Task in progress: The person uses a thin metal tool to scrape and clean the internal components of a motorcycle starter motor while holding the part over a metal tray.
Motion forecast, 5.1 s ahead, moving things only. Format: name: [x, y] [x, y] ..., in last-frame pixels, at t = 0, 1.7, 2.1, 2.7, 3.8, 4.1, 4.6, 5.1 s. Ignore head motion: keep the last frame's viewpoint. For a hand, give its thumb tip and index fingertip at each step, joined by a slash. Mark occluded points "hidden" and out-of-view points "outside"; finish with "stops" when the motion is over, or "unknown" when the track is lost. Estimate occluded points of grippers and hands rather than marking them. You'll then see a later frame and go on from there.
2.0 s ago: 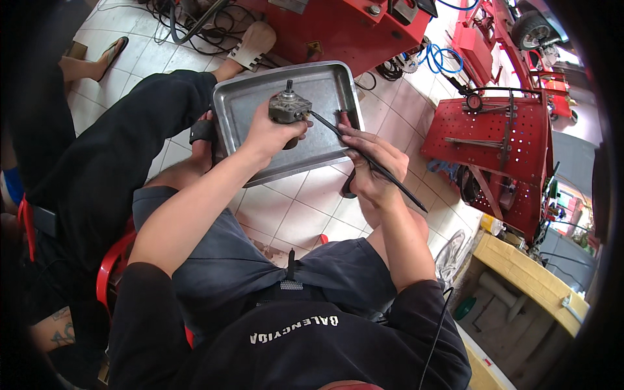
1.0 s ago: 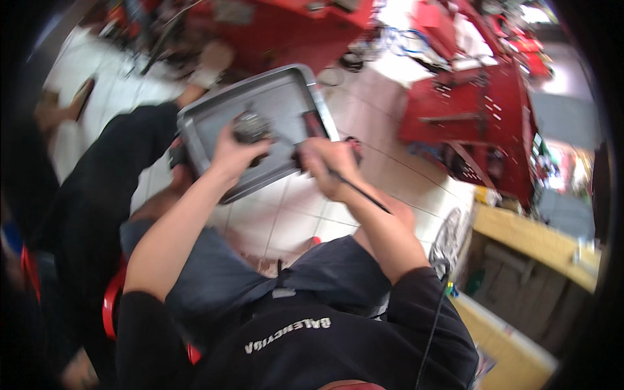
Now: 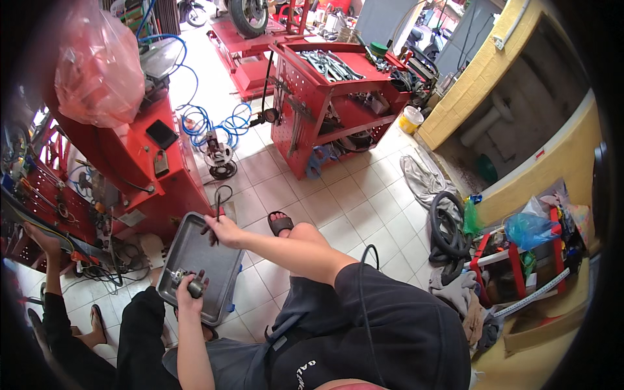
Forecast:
grey metal starter motor: [187, 283] hidden hidden hidden [172, 279] [173, 284] stops
thin dark metal file: [217, 216] hidden hidden hidden [211, 249] [194, 266] [195, 269] [203, 272]

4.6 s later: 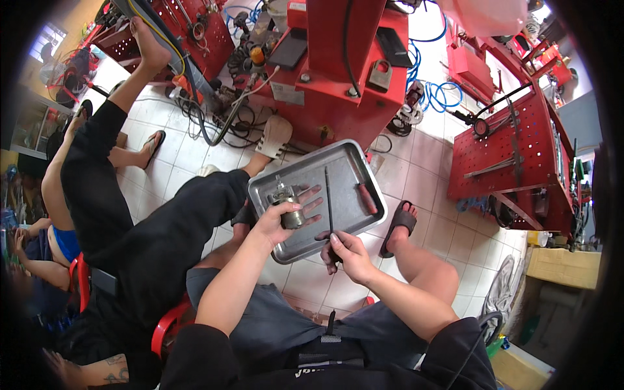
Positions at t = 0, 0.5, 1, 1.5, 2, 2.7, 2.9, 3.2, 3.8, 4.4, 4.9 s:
grey metal starter motor: [288, 207] [288, 205] [286, 195] [290, 196] [282, 195] [282, 194] [282, 194] [285, 193] [284, 194] [287, 194] [289, 196]
thin dark metal file: [331, 216] [331, 222] [338, 225] [324, 231] [311, 237] [322, 230] [325, 228] [319, 233] [332, 226] [326, 226] [333, 230]
left hand: [298, 207]/[307, 187] [300, 204]/[303, 185] [310, 205]/[292, 184] [313, 206]/[296, 186] [304, 204]/[287, 183] [304, 204]/[286, 183] [303, 203]/[284, 180] [307, 204]/[289, 181] [305, 202]/[287, 181] [309, 204]/[292, 184] [311, 204]/[291, 184]
right hand: [329, 237]/[316, 241] [334, 237]/[323, 245] [336, 233]/[325, 241] [323, 241]/[315, 250] [309, 251]/[302, 263] [306, 250]/[301, 261] [318, 236]/[309, 247] [312, 242]/[304, 250] [321, 236]/[310, 243] [323, 235]/[315, 242] [328, 237]/[318, 245]

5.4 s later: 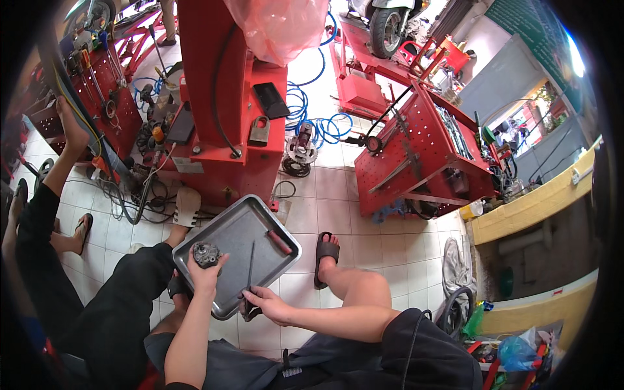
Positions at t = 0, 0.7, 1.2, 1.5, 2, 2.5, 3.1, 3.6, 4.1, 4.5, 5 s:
grey metal starter motor: [206, 254] [202, 253] [203, 253] [203, 253] [204, 254] [204, 253] [208, 256] [209, 256] [225, 265] [231, 269] [218, 265]
thin dark metal file: [250, 278] [244, 277] [246, 276] [239, 282] [248, 277] [240, 286] [238, 294] [244, 273] [269, 240] [285, 246] [262, 266]
left hand: [226, 256]/[205, 243] [223, 255]/[202, 242] [225, 256]/[204, 243] [224, 257]/[203, 243] [225, 257]/[205, 244] [225, 255]/[205, 243] [228, 259]/[211, 247] [227, 254]/[210, 247] [233, 262]/[232, 248] [213, 250]/[236, 251] [197, 245]/[211, 250]
right hand: [244, 290]/[240, 299] [242, 288]/[238, 296] [243, 288]/[238, 296] [240, 291]/[238, 301] [243, 286]/[239, 295] [239, 297]/[235, 305] [237, 302]/[237, 313] [245, 286]/[242, 293] [260, 262]/[258, 254] [265, 256]/[265, 248] [256, 267]/[256, 265]

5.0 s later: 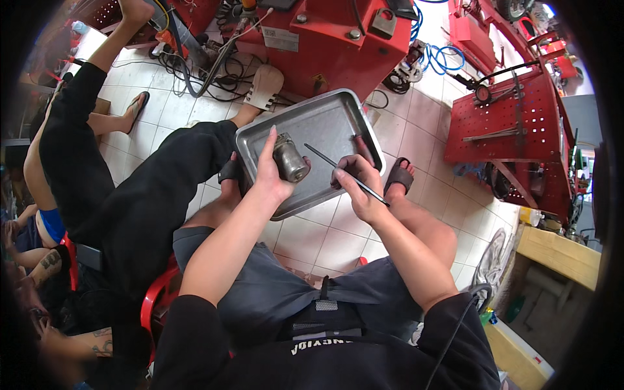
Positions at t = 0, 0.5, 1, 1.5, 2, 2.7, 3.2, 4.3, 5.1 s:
grey metal starter motor: [290, 158] [287, 156] [289, 158] [285, 155] [279, 156] [275, 155] [278, 154] [293, 163] [293, 163]
thin dark metal file: [346, 175] [335, 165] [337, 174] [327, 177] [316, 181] [307, 209] [311, 201] stops
left hand: [271, 130]/[286, 140] [264, 128]/[291, 137] [269, 128]/[293, 141] [272, 126]/[285, 136] [264, 126]/[282, 133] [260, 125]/[281, 139] [262, 125]/[281, 137] [286, 128]/[305, 148] [288, 129]/[304, 148]
right hand: [339, 173]/[337, 171] [349, 215]/[325, 149] [335, 179]/[336, 170] [315, 203]/[309, 187] [315, 181]/[307, 184] [302, 212]/[289, 207] [307, 218]/[293, 206] [315, 226]/[297, 215] [317, 223]/[304, 213]

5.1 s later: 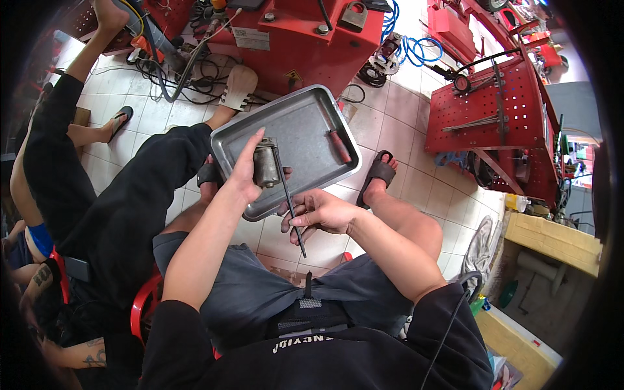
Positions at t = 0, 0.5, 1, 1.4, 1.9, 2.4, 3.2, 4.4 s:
thin dark metal file: [289, 200] [289, 200] [289, 205] [286, 210] [287, 212] [280, 212] [283, 207] [287, 204]
right hand: [292, 222]/[279, 212] [285, 226]/[284, 215] [287, 228]/[280, 217] [287, 233]/[278, 222] [285, 231]/[275, 219] [283, 226]/[273, 217] [278, 216]/[276, 215] [288, 220]/[281, 214]

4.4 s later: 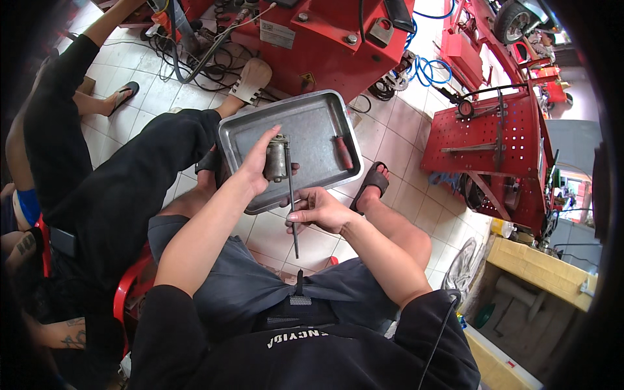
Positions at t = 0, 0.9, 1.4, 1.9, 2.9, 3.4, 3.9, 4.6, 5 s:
grey metal starter motor: [277, 158] [277, 157] [273, 153] [274, 155] [274, 154] [293, 171] [285, 163] [285, 153] [287, 150]
thin dark metal file: [292, 200] [291, 199] [291, 198] [291, 196] [298, 193] [327, 173] [321, 179] [317, 186] [322, 180]
left hand: [276, 125]/[285, 143] [275, 125]/[285, 142] [269, 121]/[279, 139] [271, 122]/[282, 141] [272, 122]/[279, 135] [304, 150]/[300, 153] [288, 133]/[291, 146] [267, 120]/[295, 134] [267, 121]/[295, 130]
right hand: [291, 216]/[283, 209] [293, 217]/[285, 209] [290, 218]/[288, 209] [291, 215]/[288, 206] [293, 198]/[294, 199] [309, 173]/[307, 170] [305, 177]/[307, 180] [303, 181]/[307, 189] [312, 170]/[309, 173]

